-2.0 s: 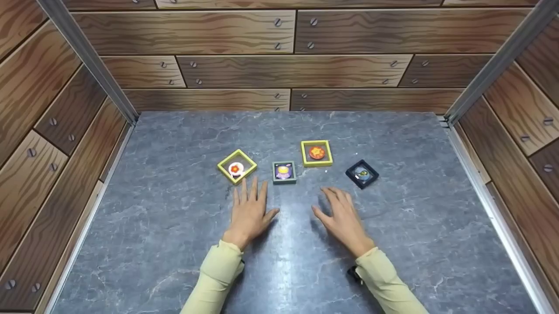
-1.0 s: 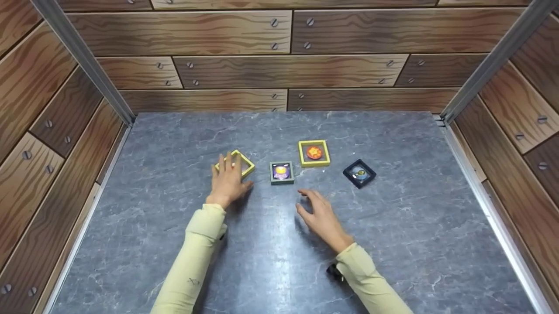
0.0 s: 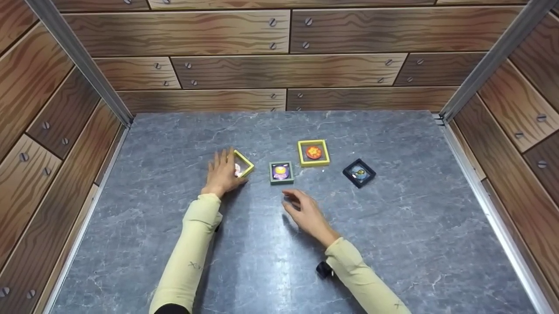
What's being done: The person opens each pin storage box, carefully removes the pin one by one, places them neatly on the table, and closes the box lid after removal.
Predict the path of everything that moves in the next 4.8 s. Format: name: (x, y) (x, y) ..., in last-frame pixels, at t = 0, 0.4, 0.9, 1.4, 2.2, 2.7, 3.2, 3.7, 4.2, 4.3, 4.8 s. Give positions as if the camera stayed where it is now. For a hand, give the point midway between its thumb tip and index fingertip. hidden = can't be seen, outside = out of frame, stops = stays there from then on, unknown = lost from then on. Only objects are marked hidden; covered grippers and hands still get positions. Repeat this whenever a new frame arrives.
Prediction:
yellow square pin box: (235, 166) (235, 167) (238, 175) (246, 185) (249, 192) (255, 196) (261, 201) (266, 206) (266, 204) stops
round white pin with red flower: (236, 169) (237, 169) (239, 178) (246, 189) (249, 195) (252, 199) (257, 205) (264, 211) (264, 208) stops
left hand: (249, 167) (250, 167) (253, 175) (259, 184) (263, 191) (268, 197) (275, 203) stops
right hand: (291, 199) (288, 199) (283, 199) (278, 196) (275, 192) (275, 196) (277, 195) (282, 196) (277, 194) stops

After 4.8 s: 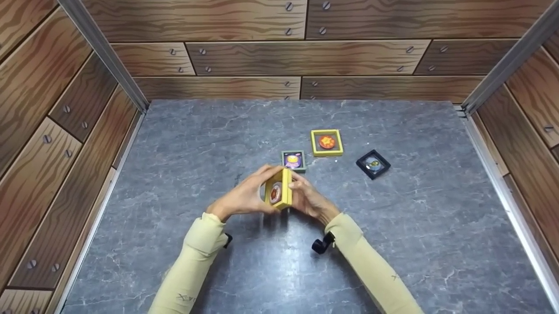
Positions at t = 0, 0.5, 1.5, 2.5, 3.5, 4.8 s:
yellow square pin box: (278, 189) (277, 194) (274, 195) (265, 193) (262, 194) (260, 198)
round white pin with red flower: (275, 193) (275, 198) (269, 197) (261, 195) stops
left hand: (289, 192) (290, 197) (284, 196) (271, 191) (258, 191) (254, 198)
right hand: (289, 181) (289, 187) (294, 188) (286, 185) (286, 186) (284, 192)

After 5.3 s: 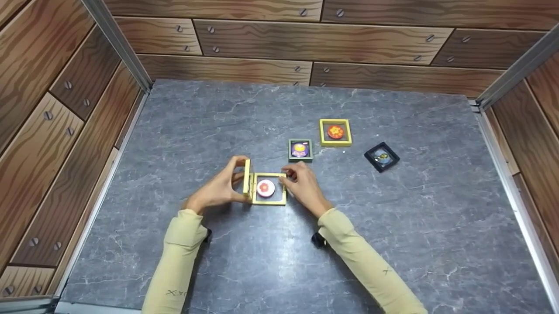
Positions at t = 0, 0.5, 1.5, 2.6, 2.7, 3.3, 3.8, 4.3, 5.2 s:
round white pin with red flower: (266, 188) (263, 187) (264, 188) (292, 185) (297, 185) (316, 187) (336, 189) (350, 188) (354, 188)
right hand: (288, 179) (267, 191) (268, 193) (294, 188) (299, 188) (318, 190) (338, 192) (351, 191) (354, 190)

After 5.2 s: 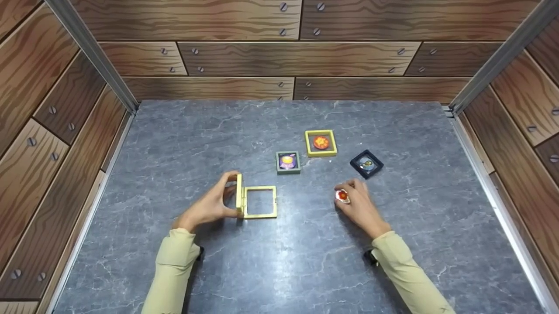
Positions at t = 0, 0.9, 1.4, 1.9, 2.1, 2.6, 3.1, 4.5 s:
left hand: (253, 199) (255, 200) (256, 200) (257, 201) (258, 200) (260, 200) (261, 200) (266, 202)
right hand: (343, 198) (341, 194) (331, 188) (313, 189) (303, 189) (285, 189) (272, 184) (276, 189)

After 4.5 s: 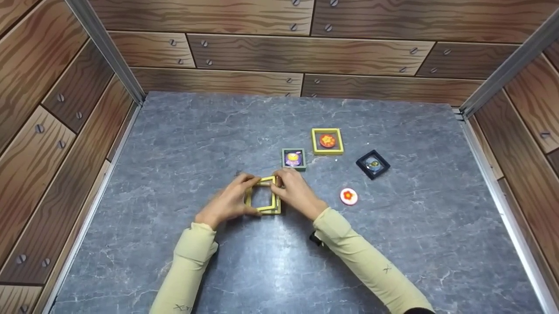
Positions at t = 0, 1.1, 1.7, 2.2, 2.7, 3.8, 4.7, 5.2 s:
left hand: (270, 199) (272, 200) (272, 201) (273, 200) (283, 184) (292, 165) (302, 159) (307, 160)
right hand: (281, 186) (284, 190) (285, 191) (284, 190) (286, 188) (303, 186) (316, 179) (317, 176)

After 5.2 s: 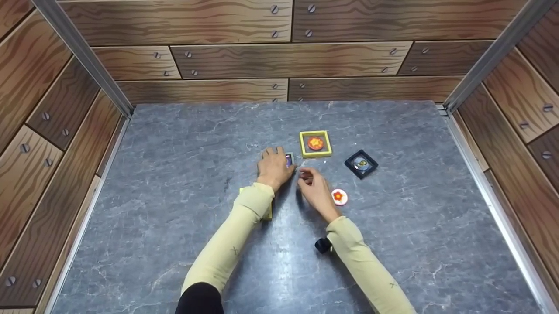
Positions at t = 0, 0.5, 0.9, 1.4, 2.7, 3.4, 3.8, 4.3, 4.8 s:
green square box with purple and yellow pin: (284, 163) (284, 164) (286, 166) (289, 170) (285, 177) (284, 176) (284, 176) (286, 177) (289, 181)
left hand: (296, 163) (298, 163) (298, 166) (299, 172) (295, 177) (293, 176) (294, 176) (296, 177) (298, 179)

